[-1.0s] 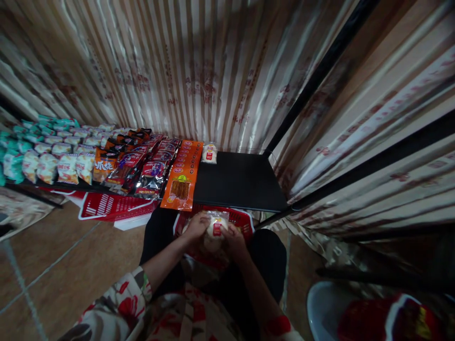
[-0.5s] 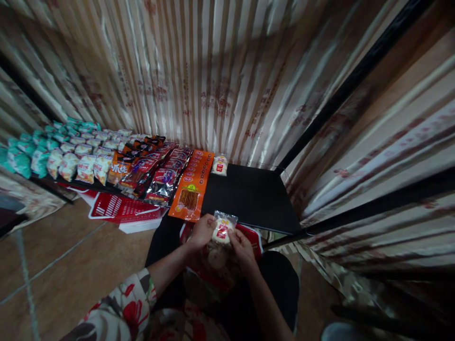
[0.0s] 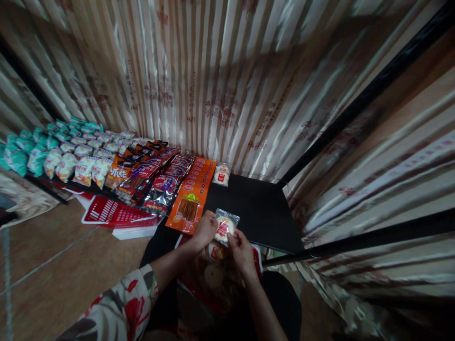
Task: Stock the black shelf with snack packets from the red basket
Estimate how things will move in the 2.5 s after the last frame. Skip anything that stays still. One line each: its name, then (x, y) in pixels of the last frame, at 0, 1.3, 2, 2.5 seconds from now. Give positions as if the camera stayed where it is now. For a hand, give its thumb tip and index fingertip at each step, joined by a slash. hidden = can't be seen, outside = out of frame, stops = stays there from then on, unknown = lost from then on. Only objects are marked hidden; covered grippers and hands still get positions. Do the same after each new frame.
small white cake packet with red label: (225, 227) (222, 193) (221, 183) (221, 183)
left hand: (215, 222)/(216, 217) (223, 213)/(221, 200) (221, 199)/(220, 188) (221, 198)/(219, 188)
right hand: (229, 233)/(228, 229) (226, 200)/(225, 197) (226, 189)/(226, 185) (226, 189)/(227, 187)

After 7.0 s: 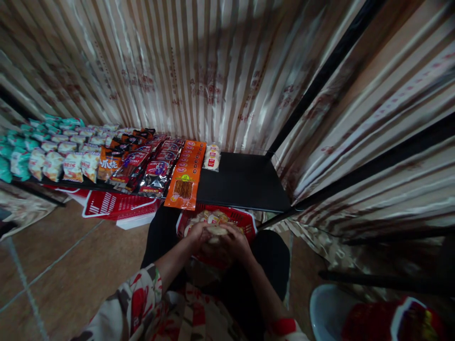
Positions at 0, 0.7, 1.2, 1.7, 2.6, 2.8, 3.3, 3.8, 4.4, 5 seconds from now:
small white cake packet with red label: (215, 231) (219, 223) (227, 214) (230, 214) (221, 198) (220, 194) (219, 185) (216, 177) (213, 166) (213, 165)
left hand: (210, 224)/(212, 225) (209, 216)/(217, 223) (218, 215)/(226, 222) (219, 210)/(222, 213) (219, 198)/(216, 194) (217, 197)/(214, 191) (216, 192)/(215, 184) (215, 186)/(214, 179) (213, 177)/(211, 169) (214, 177)/(213, 168)
right hand: (224, 235)/(219, 226) (226, 222)/(224, 215) (231, 210)/(230, 204) (233, 207)/(229, 205) (228, 196)/(227, 198) (226, 193)/(226, 194) (224, 186)/(224, 188) (222, 178)/(222, 180) (219, 169)/(219, 170) (219, 167)/(219, 168)

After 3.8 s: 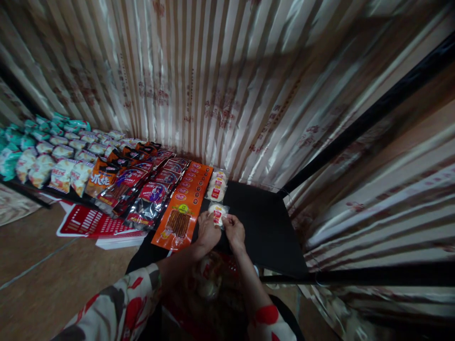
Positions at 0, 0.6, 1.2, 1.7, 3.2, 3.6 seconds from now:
small white cake packet with red label: (218, 215) (215, 200) stops
left hand: (215, 226)/(215, 215) (215, 213)/(213, 202) (215, 212)/(216, 200) (214, 213)/(213, 202) (218, 248)/(224, 242) (216, 269)/(222, 264)
right hand: (224, 217)/(224, 218) (222, 204)/(222, 203) (222, 200)/(223, 200) (222, 200)/(223, 199) (225, 241)/(220, 235) (221, 264)/(215, 256)

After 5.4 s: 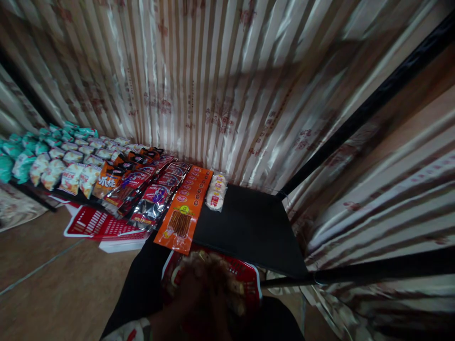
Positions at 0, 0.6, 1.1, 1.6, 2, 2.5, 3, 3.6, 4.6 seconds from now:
small white cake packet with red label: hidden hidden (216, 266) (219, 248) (219, 230) (216, 218) (215, 210) stops

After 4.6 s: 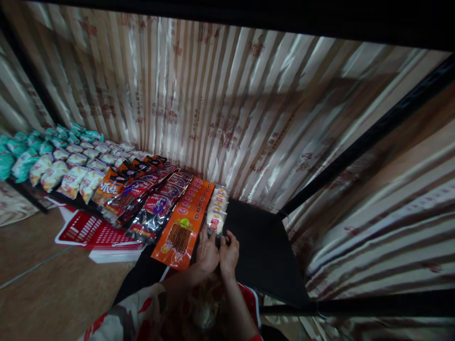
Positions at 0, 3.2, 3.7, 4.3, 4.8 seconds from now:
small white cake packet with red label: hidden hidden (210, 299) (214, 284) (219, 273)

